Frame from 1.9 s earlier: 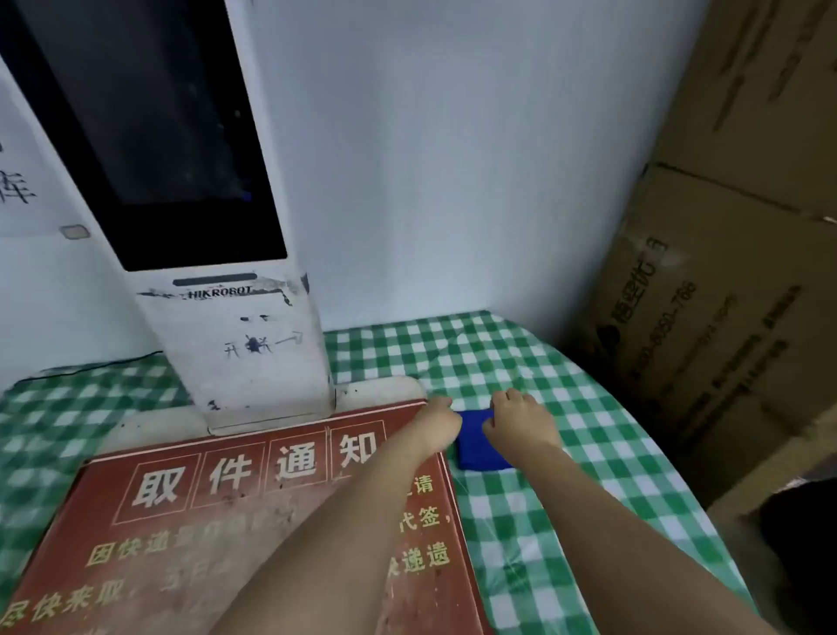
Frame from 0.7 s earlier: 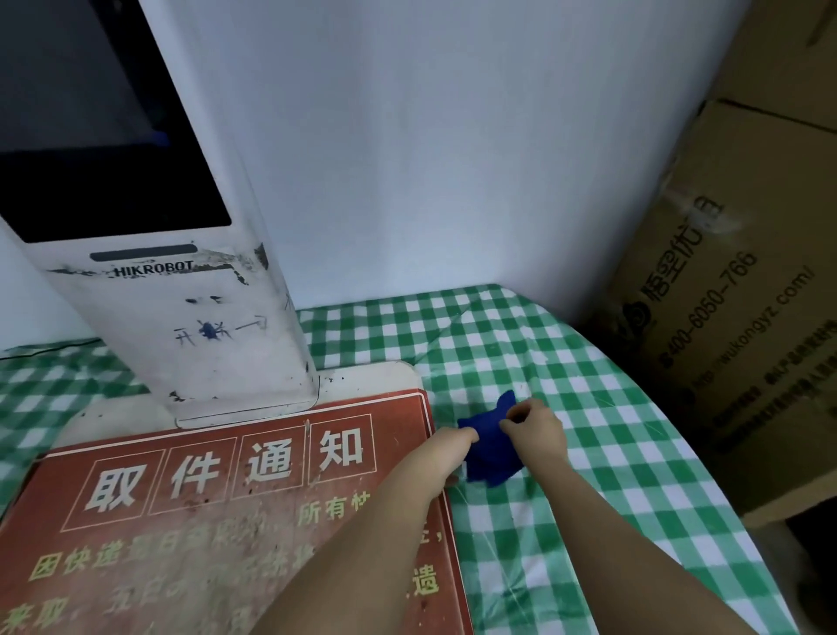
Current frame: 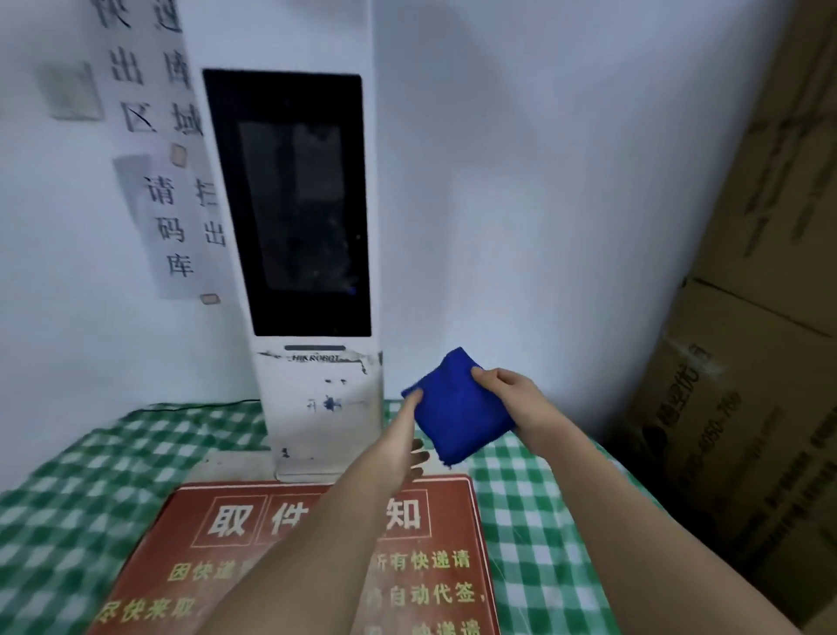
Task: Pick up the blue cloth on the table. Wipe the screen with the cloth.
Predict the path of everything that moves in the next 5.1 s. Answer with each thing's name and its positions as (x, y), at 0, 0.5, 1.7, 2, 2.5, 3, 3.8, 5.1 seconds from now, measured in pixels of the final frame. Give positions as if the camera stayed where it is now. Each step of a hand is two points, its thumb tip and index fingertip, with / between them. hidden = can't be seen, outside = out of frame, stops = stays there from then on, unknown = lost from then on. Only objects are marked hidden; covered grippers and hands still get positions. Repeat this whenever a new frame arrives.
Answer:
blue cloth: (459, 407) (330, 379) (226, 229) (229, 189) (242, 100) (217, 83) (225, 63) (203, 48)
left hand: (427, 389)/(437, 419) (298, 371)/(305, 368) (202, 224)/(216, 228) (189, 167)/(210, 173) (161, 125)/(182, 116) (203, 161)/(211, 143) (211, 173)/(212, 141) (202, 176)/(205, 142)
right hand: (470, 369)/(474, 390) (352, 336)/(336, 337) (222, 243)/(223, 215) (234, 179)/(228, 164) (245, 107)/(242, 87) (255, 120)/(231, 89) (270, 87)/(244, 63) (244, 90)/(223, 61)

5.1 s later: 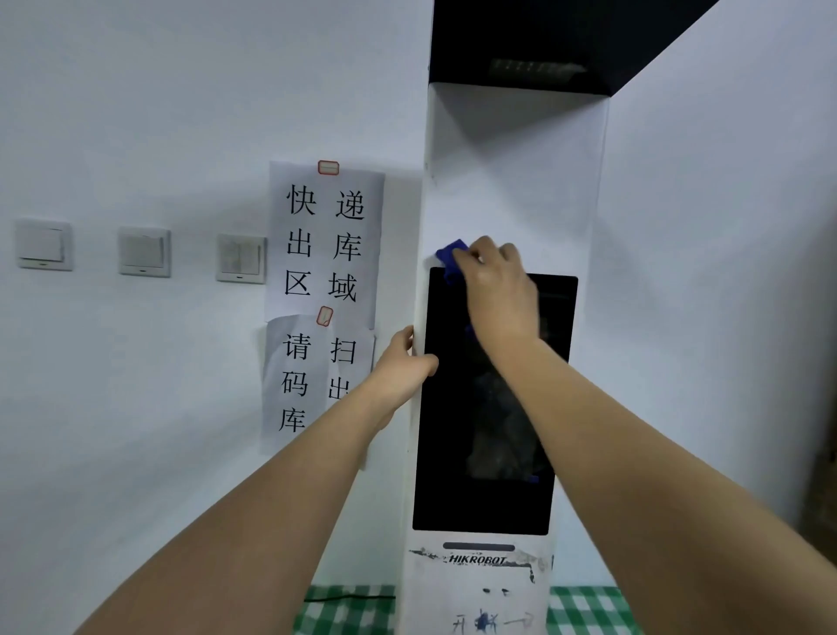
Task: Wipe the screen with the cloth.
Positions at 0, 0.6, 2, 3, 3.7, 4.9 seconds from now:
blue cloth: (452, 261) (421, 303) (443, 298) (473, 302) (535, 289) (517, 307)
left hand: (431, 370)/(415, 330) (431, 356)/(418, 303) (438, 360)/(412, 308) (442, 359)/(413, 309) (447, 352)/(411, 309) (452, 364)/(411, 314)
right hand: (482, 294)/(470, 271) (468, 328)/(447, 303) (488, 328)/(469, 304) (514, 323)/(495, 302) (565, 323)/(547, 287) (547, 332)/(526, 305)

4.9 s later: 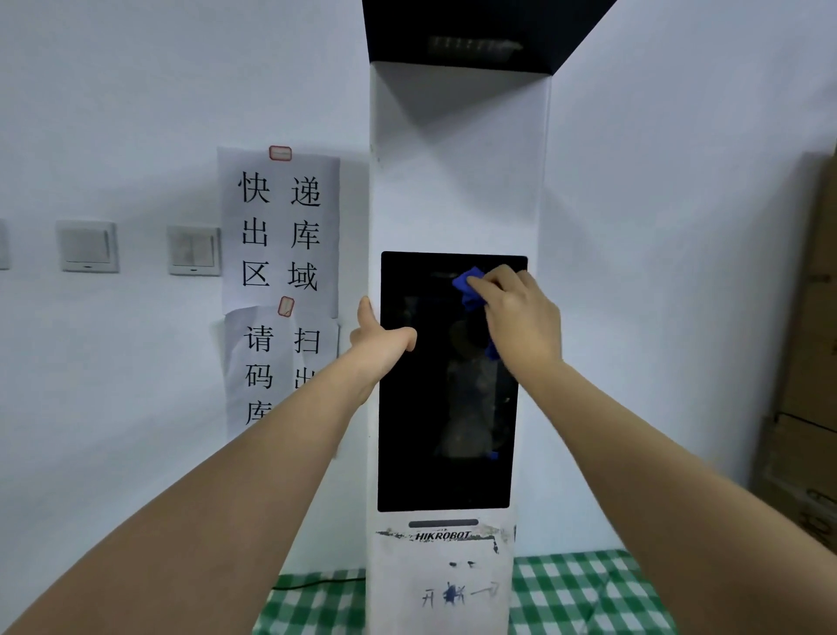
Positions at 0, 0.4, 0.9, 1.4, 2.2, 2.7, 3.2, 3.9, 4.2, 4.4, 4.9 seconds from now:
blue cloth: (468, 288) (484, 287) (484, 301) (487, 304) (447, 303) (416, 320) (393, 324) (396, 280) (394, 292) (370, 312) (372, 331)
left hand: (405, 348)/(364, 300) (404, 351)/(364, 300) (399, 356)/(364, 299) (383, 364)/(363, 296) (381, 372)/(373, 322) (379, 375)/(372, 322) (387, 370)/(371, 321) (381, 380)/(370, 319) (387, 380)/(368, 321) (388, 378)/(371, 325) (384, 380)/(369, 329)
right hand: (498, 312)/(477, 286) (513, 311)/(491, 285) (519, 332)/(496, 303) (525, 332)/(500, 303) (475, 328)/(458, 301) (451, 341)/(430, 315) (431, 347)/(408, 322) (419, 306)/(408, 283) (433, 303)/(414, 290) (408, 334)/(390, 313) (415, 357)/(391, 332)

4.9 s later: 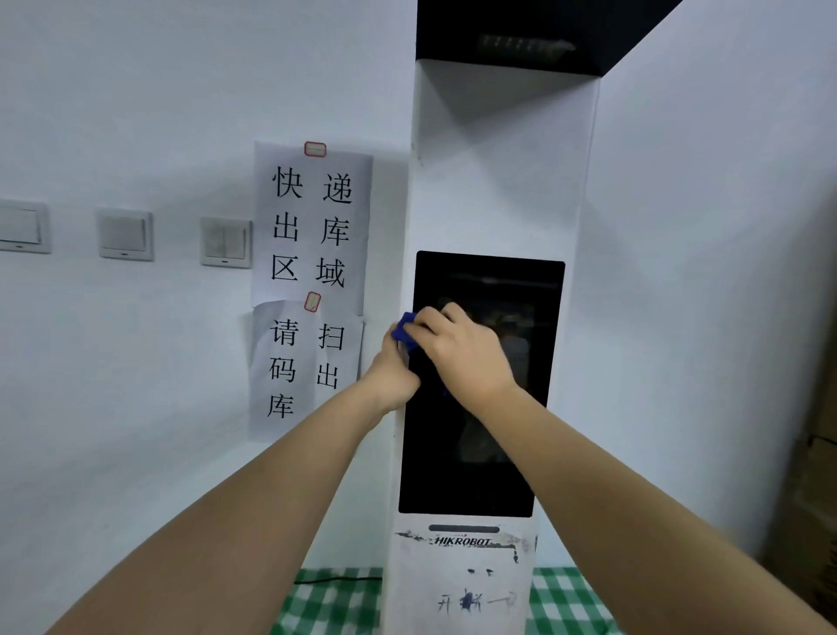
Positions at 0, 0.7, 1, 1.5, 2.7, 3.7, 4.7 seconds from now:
blue cloth: (404, 330) (459, 295) (445, 344) (473, 323) (479, 307) (498, 333) (534, 342)
right hand: (446, 359)/(423, 332) (499, 310)/(476, 289) (481, 350)/(460, 336) (510, 328)/(489, 314) (518, 330)/(503, 311) (538, 352)/(523, 335) (571, 359)/(554, 341)

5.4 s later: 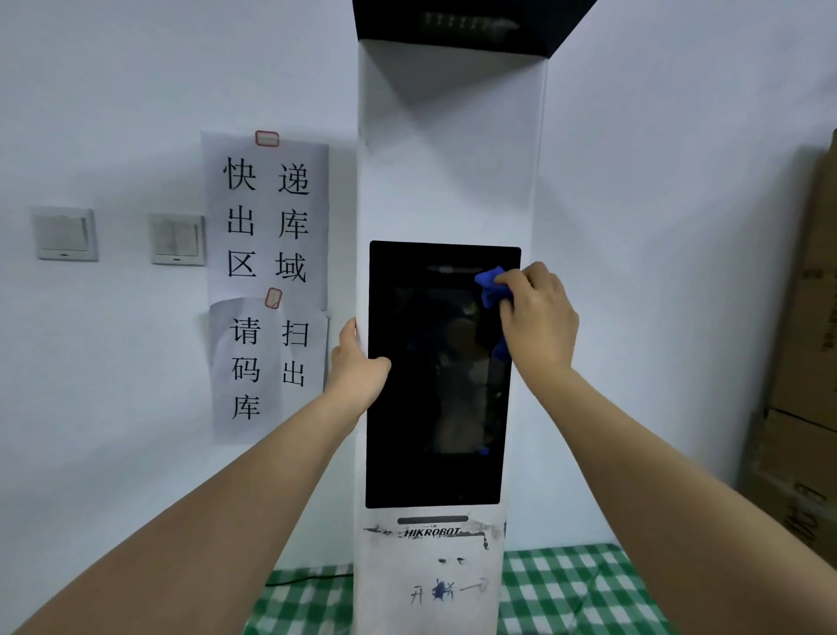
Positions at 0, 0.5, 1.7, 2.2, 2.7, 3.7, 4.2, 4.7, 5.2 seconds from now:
blue cloth: (492, 288) (488, 290) (399, 340) (388, 342) (385, 348) (406, 347) (421, 353) (440, 353) (454, 345)
left hand: (380, 364)/(350, 315) (381, 366)/(352, 317) (375, 385)/(357, 329) (369, 389)/(357, 331) (370, 398)/(356, 343) (375, 408)/(350, 360) (378, 409)/(356, 363) stops
right hand: (518, 301)/(506, 286) (512, 306)/(502, 290) (433, 351)/(421, 335) (419, 351)/(403, 332) (419, 358)/(403, 338) (438, 355)/(421, 340) (450, 361)/(436, 345) (469, 365)/(457, 349) (476, 357)/(467, 338)

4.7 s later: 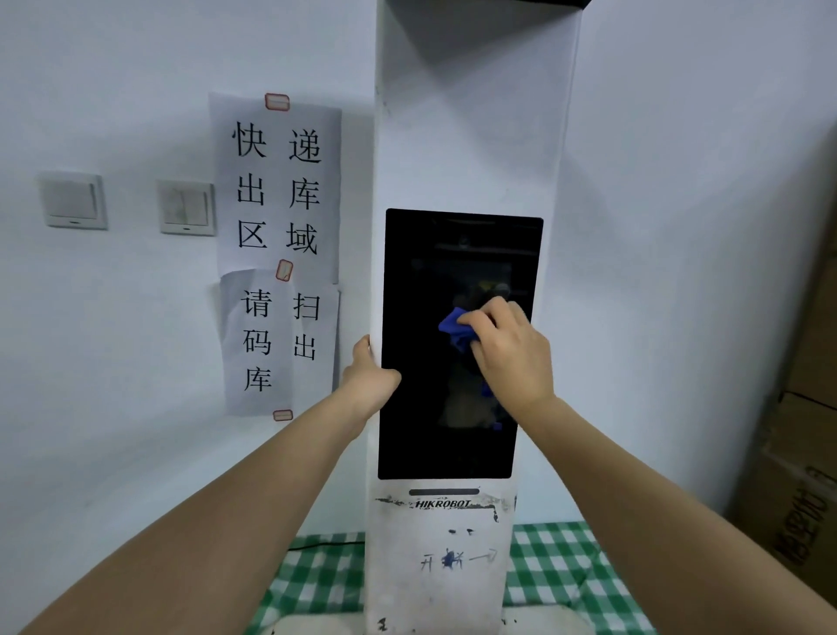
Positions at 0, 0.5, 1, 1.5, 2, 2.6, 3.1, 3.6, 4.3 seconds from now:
blue cloth: (456, 327) (471, 319) (472, 326) (489, 317) (487, 316) (491, 334) (500, 340) (492, 361) (507, 368)
left hand: (396, 378)/(372, 338) (395, 381)/(372, 338) (399, 376)/(375, 337) (405, 370)/(364, 338) (397, 346)/(377, 340) (385, 346)/(373, 342) (384, 346)/(373, 341) (376, 353)/(374, 344) (375, 362)/(384, 364)
right hand: (486, 340)/(474, 323) (493, 332)/(485, 312) (504, 333)/(491, 321) (521, 329)/(510, 318) (520, 330)/(508, 317) (523, 353)/(510, 339) (533, 359)/(520, 343) (524, 380)/(511, 365) (537, 382)/(526, 370)

